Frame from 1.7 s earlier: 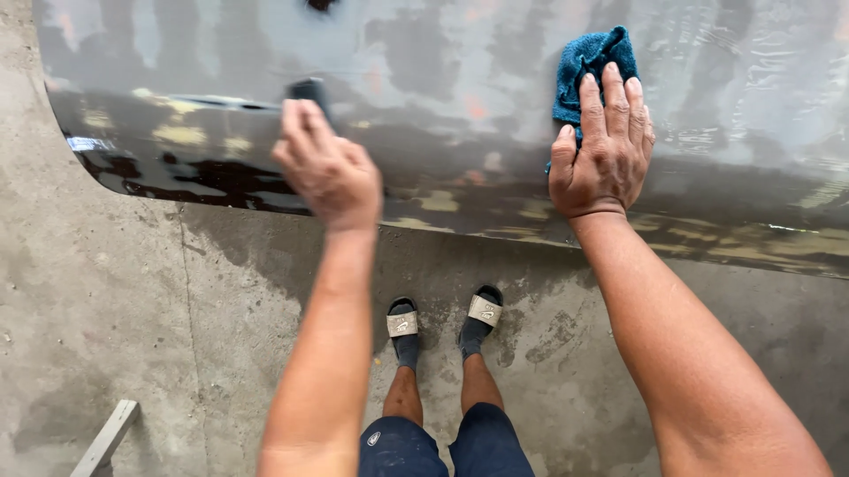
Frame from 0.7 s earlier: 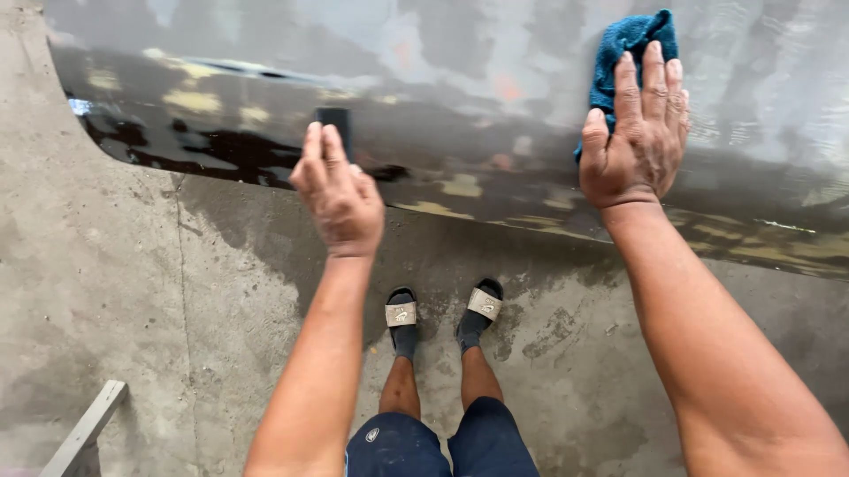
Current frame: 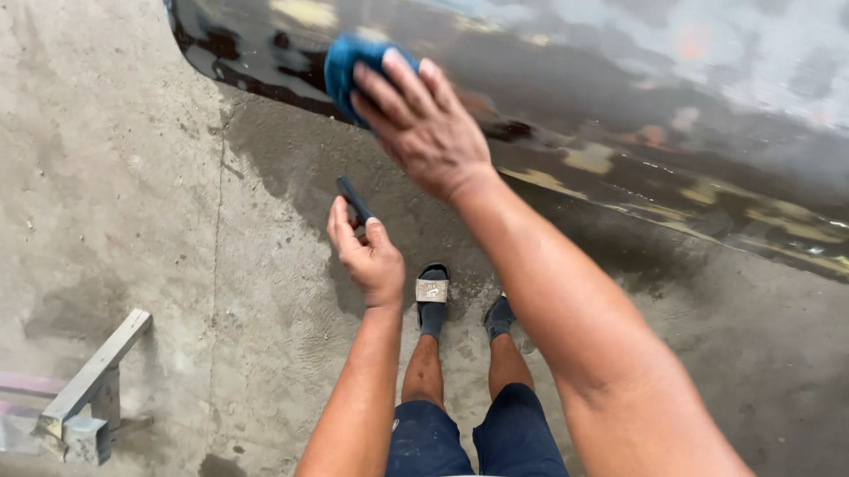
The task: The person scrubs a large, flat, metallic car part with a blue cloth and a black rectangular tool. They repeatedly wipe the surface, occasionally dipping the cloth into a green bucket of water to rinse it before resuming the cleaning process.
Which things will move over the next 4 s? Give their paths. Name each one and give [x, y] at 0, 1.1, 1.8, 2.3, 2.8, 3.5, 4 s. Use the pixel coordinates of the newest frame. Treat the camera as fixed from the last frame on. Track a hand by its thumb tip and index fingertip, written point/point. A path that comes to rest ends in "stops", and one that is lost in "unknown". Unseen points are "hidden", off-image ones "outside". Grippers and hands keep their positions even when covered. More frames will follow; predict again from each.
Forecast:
blue cloth: [363, 77] outside outside outside outside stops
black rectangular sanding block: [354, 203] [626, 188] [541, 158] [596, 163] [694, 182] [647, 96] [620, 71]
left hand: [371, 221]/[339, 197] [611, 226]/[640, 184] [554, 184]/[557, 148] [589, 185]/[605, 159] [666, 201]/[701, 175] [650, 125]/[647, 88] [628, 98]/[617, 62]
right hand: [377, 138]/[352, 94] outside outside outside outside outside outside

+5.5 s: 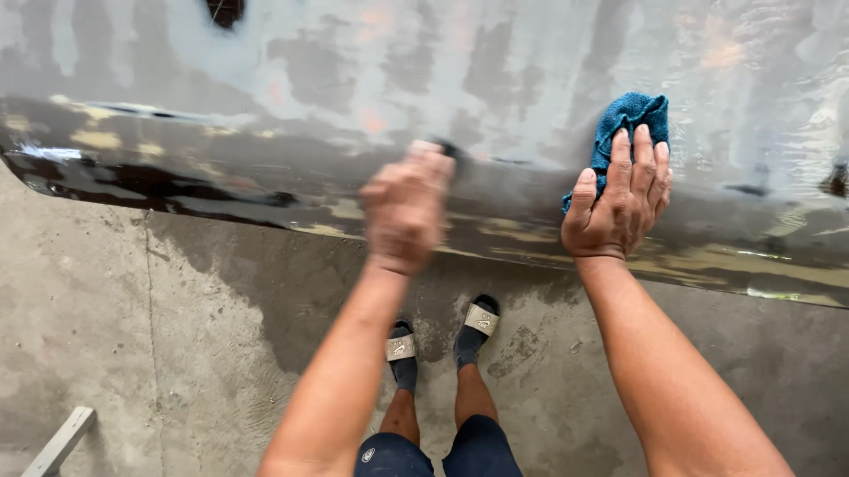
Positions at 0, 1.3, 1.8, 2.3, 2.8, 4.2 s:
blue cloth: [626, 138] [240, 187] [738, 188] [786, 138] [774, 145] [754, 148]
black rectangular sanding block: [442, 160] [217, 277] [367, 219] [546, 222] [598, 235] [643, 142]
left hand: [423, 182]/[443, 154] [231, 286]/[207, 274] [382, 229]/[356, 204] [528, 240]/[551, 217] [562, 254]/[600, 235] [631, 174]/[644, 133]
right hand: [588, 171]/[620, 131] [277, 220]/[236, 194] [691, 218]/[747, 181] [720, 172]/[777, 131] [716, 177]/[765, 138] [710, 180]/[742, 140]

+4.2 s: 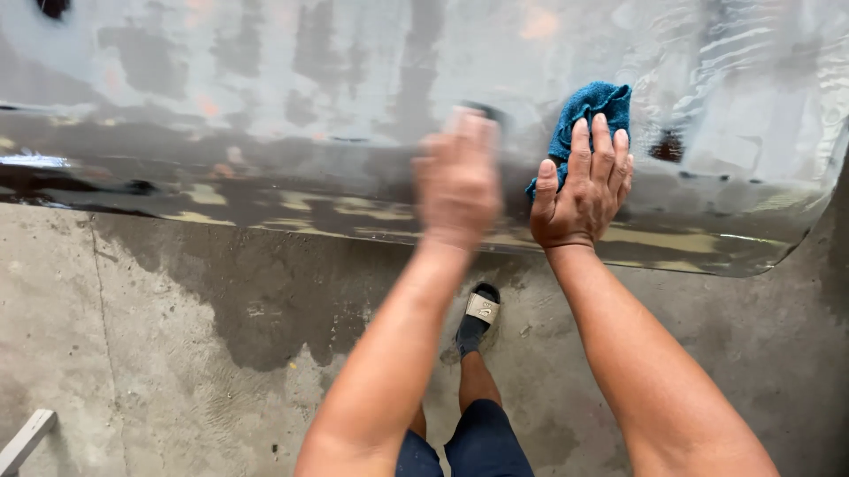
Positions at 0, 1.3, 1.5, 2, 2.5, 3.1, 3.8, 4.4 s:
blue cloth: [586, 129] [586, 124] [586, 124] [578, 128] [173, 143] [624, 193] [678, 117] [670, 116]
black rectangular sanding block: [480, 127] [307, 131] [345, 134] [272, 213] [226, 292] [308, 238] [441, 155] [559, 139]
left hand: [474, 159]/[479, 118] [312, 148]/[302, 119] [353, 157]/[338, 121] [290, 226]/[261, 203] [237, 298]/[218, 287] [325, 249]/[296, 225] [449, 178]/[438, 145] [540, 174]/[554, 131]
right hand: [547, 162]/[581, 121] [545, 158]/[577, 117] [543, 160]/[577, 118] [533, 157]/[573, 117] [190, 194]/[165, 149] [584, 231]/[621, 195] [634, 153]/[663, 111] [627, 156]/[654, 113]

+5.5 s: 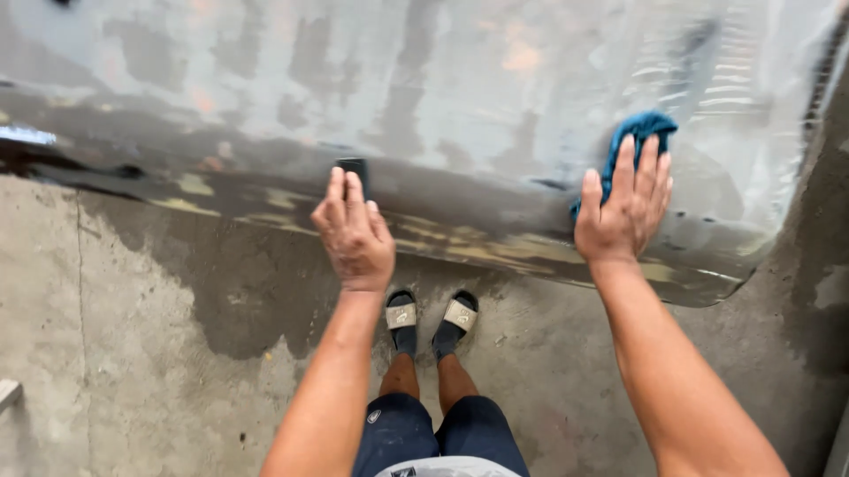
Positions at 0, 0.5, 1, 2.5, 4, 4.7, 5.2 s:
blue cloth: [634, 152] [303, 106] [616, 215] [612, 185] [616, 191] [611, 193] [456, 198]
black rectangular sanding block: [352, 183] [306, 237] [299, 230] [556, 248] [518, 170] [305, 224] [331, 272]
left hand: [367, 206]/[347, 175] [328, 247]/[301, 225] [321, 240]/[289, 218] [526, 272]/[545, 244] [492, 192]/[514, 163] [332, 229]/[313, 213] [351, 282]/[328, 262]
right hand: [588, 174]/[627, 138] [303, 157]/[297, 108] [580, 243]/[619, 212] [580, 223]/[609, 183] [583, 227]/[612, 186] [576, 226]/[610, 189] [434, 239]/[452, 198]

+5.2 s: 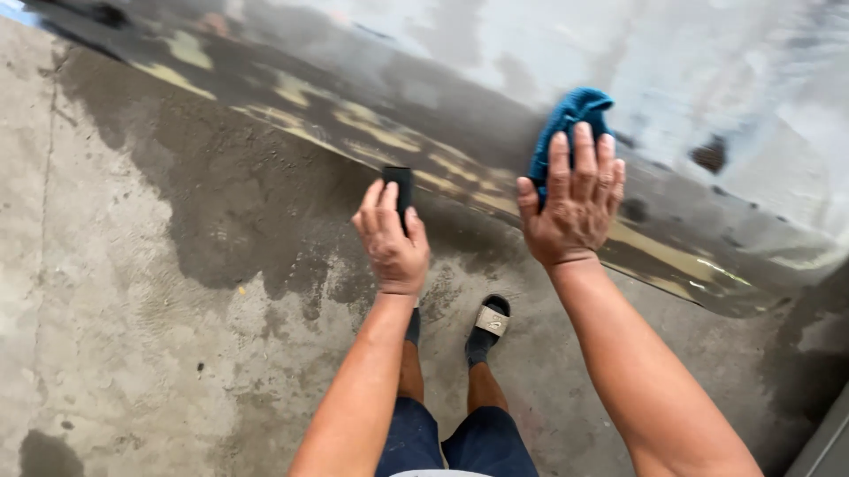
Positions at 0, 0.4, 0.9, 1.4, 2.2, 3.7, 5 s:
blue cloth: [572, 133] [322, 94] [158, 69] outside [705, 119] outside [488, 26]
black rectangular sanding block: [397, 195] [278, 201] [143, 156] [32, 52] [359, 46] [227, 47] [549, 153]
left hand: [415, 211]/[397, 182] [298, 209]/[268, 187] [164, 167]/[128, 144] [62, 64]/[17, 43] [343, 82]/[353, 45] [213, 34]/[238, 16] [499, 107]/[533, 61]
right hand: [529, 177]/[564, 133] [308, 160]/[305, 99] [186, 137]/[138, 79] [51, 41]/outside [649, 116]/[708, 94] outside [564, 147]/[572, 124]

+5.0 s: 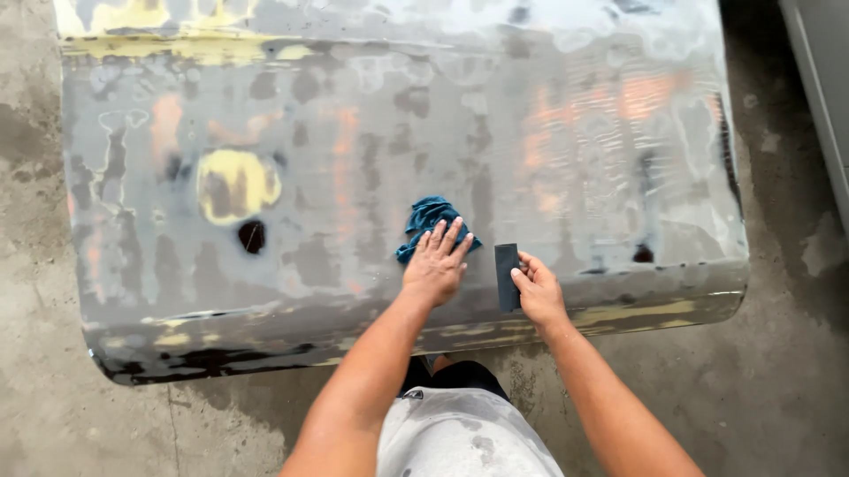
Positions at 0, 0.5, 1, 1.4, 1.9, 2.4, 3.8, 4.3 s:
blue cloth: [435, 229] [305, 252] [367, 259] [365, 265] [375, 244] [373, 249] [378, 254] [374, 256]
black rectangular sanding block: [507, 276] [494, 239] [417, 261] [488, 204] [551, 171] [568, 163] [569, 233] [599, 219]
left hand: [464, 267]/[469, 234] [341, 298]/[341, 261] [400, 286]/[391, 250] [400, 286]/[390, 250] [397, 285]/[394, 254] [404, 292]/[394, 253] stops
right hand: [513, 269]/[510, 252] [512, 230]/[520, 217] [434, 283]/[429, 263] [486, 225]/[485, 210] [537, 195]/[542, 174] [556, 181]/[566, 162] [561, 255]/[565, 235] [585, 233]/[592, 214]

